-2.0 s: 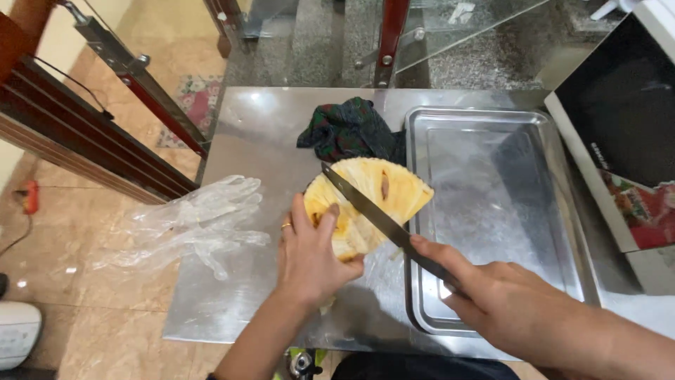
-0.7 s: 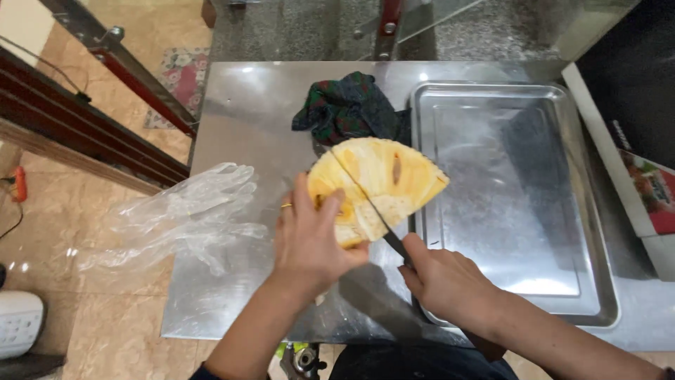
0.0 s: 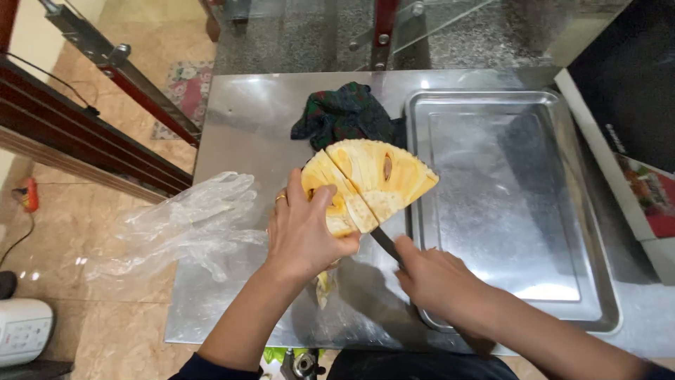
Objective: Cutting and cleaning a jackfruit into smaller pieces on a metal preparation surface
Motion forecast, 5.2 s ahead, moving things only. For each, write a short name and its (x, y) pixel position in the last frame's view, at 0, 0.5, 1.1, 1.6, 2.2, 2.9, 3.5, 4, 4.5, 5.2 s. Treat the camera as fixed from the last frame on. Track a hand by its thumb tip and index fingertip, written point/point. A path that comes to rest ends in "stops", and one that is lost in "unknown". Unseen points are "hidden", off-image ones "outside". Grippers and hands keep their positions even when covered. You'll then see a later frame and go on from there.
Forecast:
large kitchen knife: (382, 239) (367, 232) (355, 224) (339, 221) (333, 211) (353, 245) (345, 236) (327, 205) (325, 200) (343, 180)
jackfruit wedge: (335, 197) (326, 194) (314, 205) (292, 219) (286, 219) (277, 218) (272, 217) (269, 216) stops
left hand: (356, 237)/(331, 190) (347, 224)/(327, 185) (326, 224)/(307, 181) (279, 199)/(271, 176) (256, 199)/(252, 178) (247, 180)/(227, 171) (234, 179)/(221, 172) (231, 180)/(218, 174) (224, 186)/(216, 179) (216, 200)/(216, 188)
right hand: (401, 272)/(410, 263) (379, 257)/(386, 247) (362, 253)/(365, 246) (377, 273)/(375, 265) (365, 256)/(368, 250) (388, 290)/(393, 286) (376, 276)/(378, 271) (360, 253)/(360, 250) (355, 248)/(357, 243) (381, 241)/(384, 225)

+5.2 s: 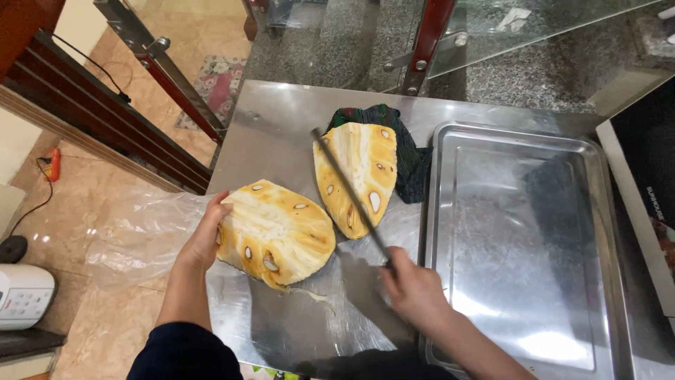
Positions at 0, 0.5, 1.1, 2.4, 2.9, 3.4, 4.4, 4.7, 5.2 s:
large kitchen knife: (356, 203) (551, 265) (594, 303) hidden hidden hidden (584, 259) stops
dark plaid cloth: (390, 125) (390, 125) (390, 125) (382, 128) (410, 104) (517, 36) (492, 20) (428, 121) (428, 121)
left hand: (228, 207)/(229, 193) (224, 223)/(198, 199) (278, 293)/(256, 265) unknown
right hand: (387, 272)/(392, 255) (551, 336)/(599, 303) (585, 367)/(640, 345) (421, 148)/(424, 146) (456, 50)/(454, 42) outside outside (423, 101)/(436, 68) (387, 128)/(411, 108)

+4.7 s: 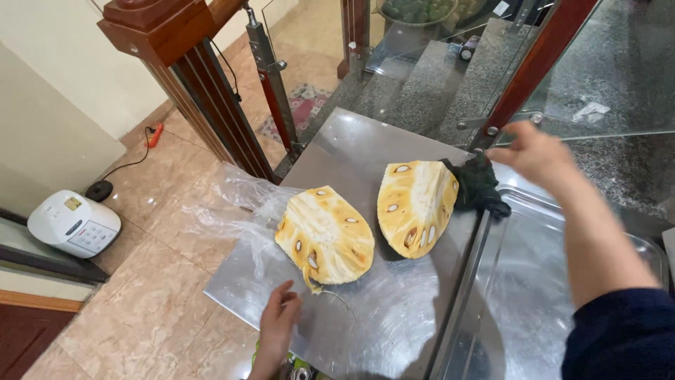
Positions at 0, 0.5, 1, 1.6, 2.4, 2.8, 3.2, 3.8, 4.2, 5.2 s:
jackfruit wedge: (324, 235) (327, 238) (327, 237) (364, 220) (373, 219) stops
jackfruit wedge: (417, 207) (417, 209) (415, 209) (440, 212) (451, 216) stops
clear plastic glove: (237, 232) (237, 232) (237, 232) (237, 232) (284, 158) (307, 141) (306, 136) (405, 95) (496, 152) (543, 146)
left hand: (298, 300)/(294, 283) (309, 242)/(276, 239) (321, 226)/(272, 228) (367, 204)/(320, 190) (309, 170)/(288, 175) (324, 155)/(306, 161) (307, 134)/(298, 131) (392, 134)/(391, 122) (398, 152)/(411, 156) (388, 205)/(384, 194)
right hand: (488, 153)/(505, 131) (449, 169)/(474, 160) (434, 167)/(464, 156) (459, 175)/(493, 157) (507, 194)/(530, 174) (550, 259)/(566, 245) (551, 259)/(563, 240) (458, 135)/(463, 120) (509, 135)/(509, 130) (547, 159)/(551, 148)

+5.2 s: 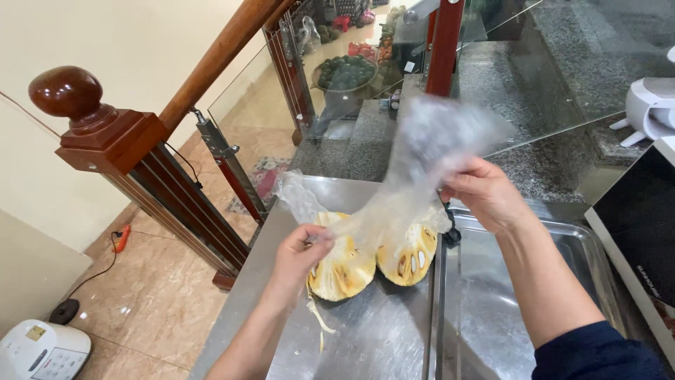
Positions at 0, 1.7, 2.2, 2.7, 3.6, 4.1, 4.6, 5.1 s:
clear plastic glove: (422, 169) (541, 234) (537, 255) stops
clear plastic glove: (298, 196) (298, 196) (295, 190) (270, 139) (344, 213) (357, 231) (356, 229) (370, 241)
left hand: (334, 245)/(329, 237) (294, 218)/(291, 211) (297, 205)/(294, 205) (263, 160)/(259, 163) (332, 235)/(319, 238) (325, 243)/(309, 247) (327, 244)/(318, 245) (330, 242)/(320, 241)
right hand: (446, 176)/(446, 167) (573, 284)/(596, 271) unknown

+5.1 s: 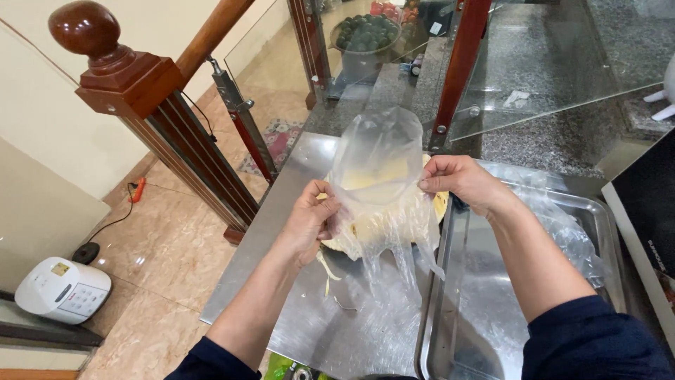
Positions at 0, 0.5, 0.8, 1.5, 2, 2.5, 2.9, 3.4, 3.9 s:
clear plastic glove: (382, 195) (390, 202) (394, 204) (392, 188) (334, 217) (288, 279) (276, 274) (269, 268) (255, 295)
left hand: (341, 197)/(331, 196) (350, 204)/(343, 201) (346, 216)/(347, 196) (321, 215)/(314, 200) (345, 260)/(344, 258) (294, 342)/(296, 334) (277, 323)/(283, 302) (231, 281)/(249, 245) (219, 266)/(231, 252)
right hand: (419, 188)/(420, 182) (415, 199)/(414, 125) (427, 172)/(431, 138) (438, 185)/(448, 147) (358, 266)/(358, 241) (306, 305)/(307, 304) (294, 340)/(286, 333) (282, 341)/(282, 341) outside

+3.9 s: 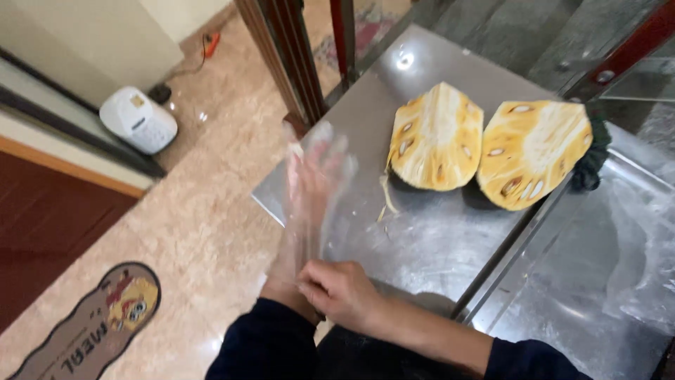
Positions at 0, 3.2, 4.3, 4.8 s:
green plastic bag of scraps: hidden hidden (305, 79) (323, 167)
strip of jackfruit fiber: (387, 195) (393, 138) (442, 46) hidden
right hand: (304, 289)/(307, 283) (409, 141)/(416, 140) (446, 40)/(454, 32) (371, 126)/(367, 100)

